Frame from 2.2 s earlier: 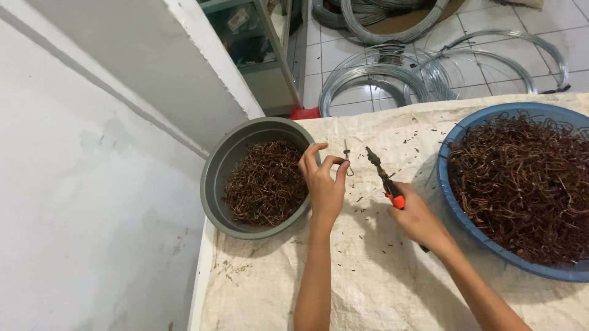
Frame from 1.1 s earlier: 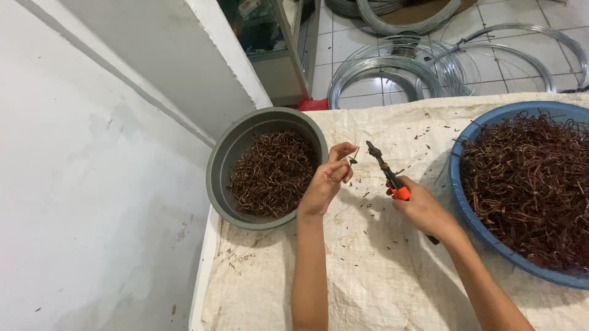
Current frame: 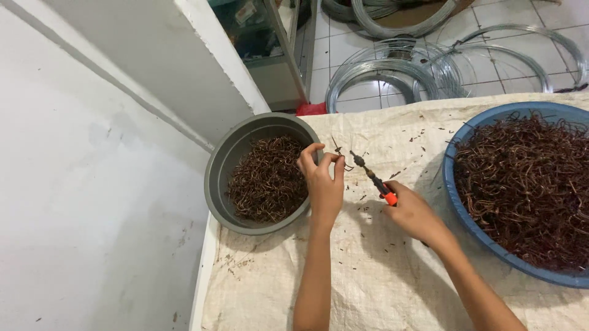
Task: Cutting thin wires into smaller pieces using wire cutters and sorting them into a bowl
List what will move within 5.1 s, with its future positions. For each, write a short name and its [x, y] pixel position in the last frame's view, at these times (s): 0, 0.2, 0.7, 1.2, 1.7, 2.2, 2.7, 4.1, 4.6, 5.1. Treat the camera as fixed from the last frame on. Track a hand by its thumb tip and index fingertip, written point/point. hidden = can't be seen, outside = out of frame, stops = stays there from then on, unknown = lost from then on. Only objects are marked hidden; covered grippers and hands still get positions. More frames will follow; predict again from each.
thin brown wire piece: [340, 154] [340, 155] [342, 156] [350, 165] [349, 167] [350, 166] [347, 161] [347, 159] [343, 156] [343, 155]
left hand: [343, 157]/[340, 165] [343, 159]/[338, 163] [340, 161]/[337, 162] [347, 168]/[343, 181] [340, 158]/[344, 174] [353, 166]/[346, 168] [343, 159]/[342, 165] [344, 159]/[344, 162] [338, 153]/[338, 158] [340, 151]/[339, 156]
right hand: [382, 209]/[380, 189] [376, 209]/[378, 187] [373, 212]/[376, 189] [386, 207]/[392, 178] [385, 209]/[387, 187] [380, 215]/[380, 195] [373, 212]/[372, 194] [378, 203]/[383, 202] [375, 205]/[380, 205] [375, 207]/[376, 205]

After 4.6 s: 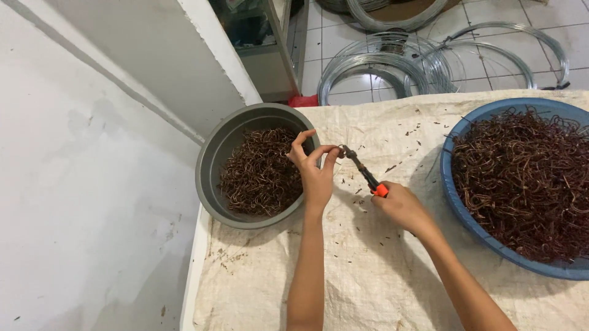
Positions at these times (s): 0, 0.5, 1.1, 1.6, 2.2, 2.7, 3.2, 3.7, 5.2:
orange and black wire cutters: [373, 182] [372, 184] [372, 184] [371, 184] [372, 183] [372, 184] [371, 184] [374, 184] [385, 181]
right hand: [372, 201]/[376, 201] [372, 203]/[372, 200] [370, 200]/[372, 194] [369, 201]/[370, 193] [370, 200]/[372, 190] [370, 199]/[374, 191] [371, 201]/[372, 193] [372, 201]/[374, 195] [377, 197]/[400, 187]

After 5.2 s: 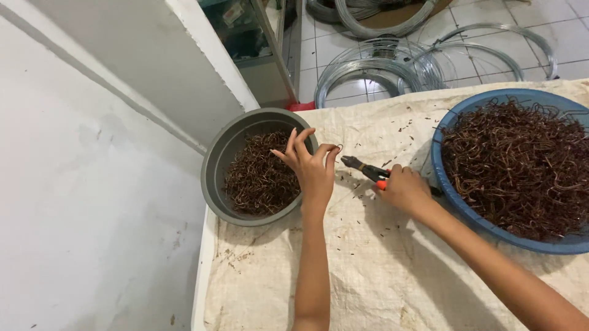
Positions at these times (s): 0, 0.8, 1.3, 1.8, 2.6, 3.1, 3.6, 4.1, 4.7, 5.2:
orange and black wire cutters: [379, 175] [370, 188] stops
left hand: [339, 146]/[333, 150] [494, 149]/[505, 135] [341, 165]/[332, 151] [261, 185]/[251, 178] [254, 174]/[252, 173] [249, 166]/[249, 167] [242, 160]/[249, 162] [273, 168]/[267, 168] [249, 167]/[248, 168] [255, 165]/[253, 167]
right hand: [373, 190]/[394, 179] [405, 174]/[394, 173] [373, 167]/[369, 158] [274, 172]/[270, 164] [270, 175]/[265, 163] [268, 170]/[267, 167] [269, 161]/[264, 159] [273, 155]/[267, 154] [276, 151]/[274, 148] [271, 157]/[267, 150]

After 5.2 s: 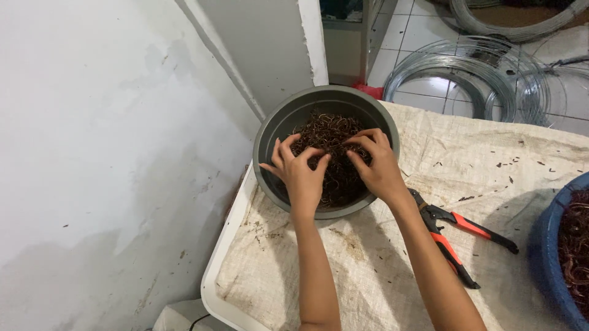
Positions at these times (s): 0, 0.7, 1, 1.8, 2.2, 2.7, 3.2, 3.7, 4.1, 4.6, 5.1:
thin brown wire piece: hidden hidden hidden hidden hidden hidden hidden hidden [334, 157] [356, 157] [455, 194]
left hand: [328, 155]/[324, 156] [314, 165]/[309, 164] [312, 165]/[305, 163] [304, 179]/[295, 173] [307, 175]/[299, 173] [312, 167]/[308, 169] [320, 163]/[314, 167] [326, 159]/[319, 167] [333, 159]/[325, 165] [356, 156]/[348, 158] [457, 187]/[446, 187]
right hand: [349, 152]/[347, 143] [355, 180]/[342, 178] [353, 182]/[345, 175] [341, 188]/[337, 178] [336, 183]/[328, 174] [332, 171]/[331, 159] [339, 170]/[338, 159] [336, 166]/[337, 151] [341, 159]/[337, 156] [360, 166]/[355, 165] [444, 203]/[445, 201]

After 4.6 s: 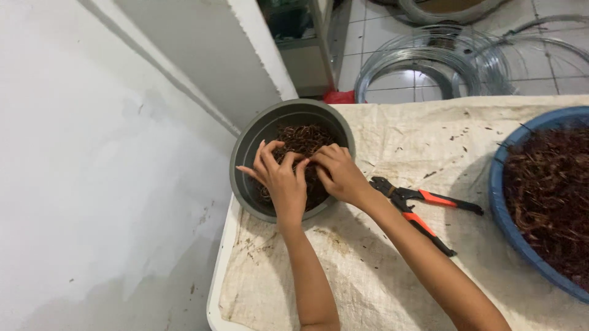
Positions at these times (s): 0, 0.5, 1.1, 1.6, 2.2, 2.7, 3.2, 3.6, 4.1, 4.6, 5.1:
thin brown wire piece: [309, 159] [398, 172] [420, 165] [415, 165] [417, 166] [418, 168] [417, 164] stops
left hand: [307, 158]/[300, 162] [397, 166]/[389, 168] [416, 183]/[410, 167] [414, 170]/[406, 166] [417, 169]/[407, 168] [416, 172]/[406, 173] [417, 167]/[403, 168] [418, 168]/[405, 172] [416, 167]/[404, 170] [414, 174]/[410, 168] [411, 172]/[405, 171]
right hand: [316, 166]/[312, 166] [392, 183]/[394, 181] [426, 169]/[421, 160] [417, 170]/[412, 167] [420, 168]/[420, 176] [420, 170]/[415, 176] [419, 169]/[415, 174] stops

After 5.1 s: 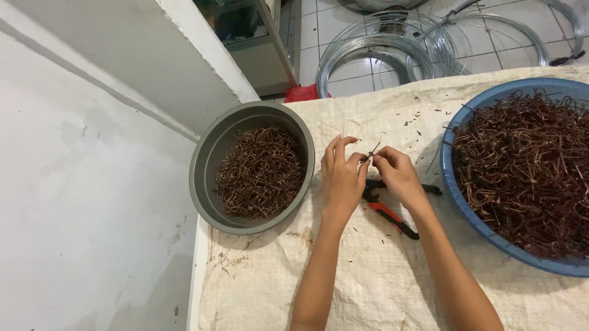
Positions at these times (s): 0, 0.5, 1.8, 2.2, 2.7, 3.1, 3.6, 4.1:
orange and black wire cutters: [372, 190] [372, 190] [372, 181] [381, 174] [379, 177] [382, 172] [378, 171] [376, 173]
thin brown wire piece: [371, 154] [374, 152] [332, 149] [333, 145] [344, 149] [340, 148] [341, 154] [342, 149]
left hand: [369, 163]/[364, 163] [374, 162]/[371, 161] [333, 157]/[327, 160] [335, 156]/[329, 157] [348, 157]/[344, 159] [338, 155]/[337, 162] [337, 160]/[339, 166] [340, 155]/[339, 162]
right hand: [376, 156]/[372, 162] [380, 151]/[374, 151] [387, 207]/[402, 178] [386, 203]/[396, 175] [384, 206]/[391, 172] [387, 197]/[399, 167] [385, 194]/[394, 168] [380, 194]/[383, 166]

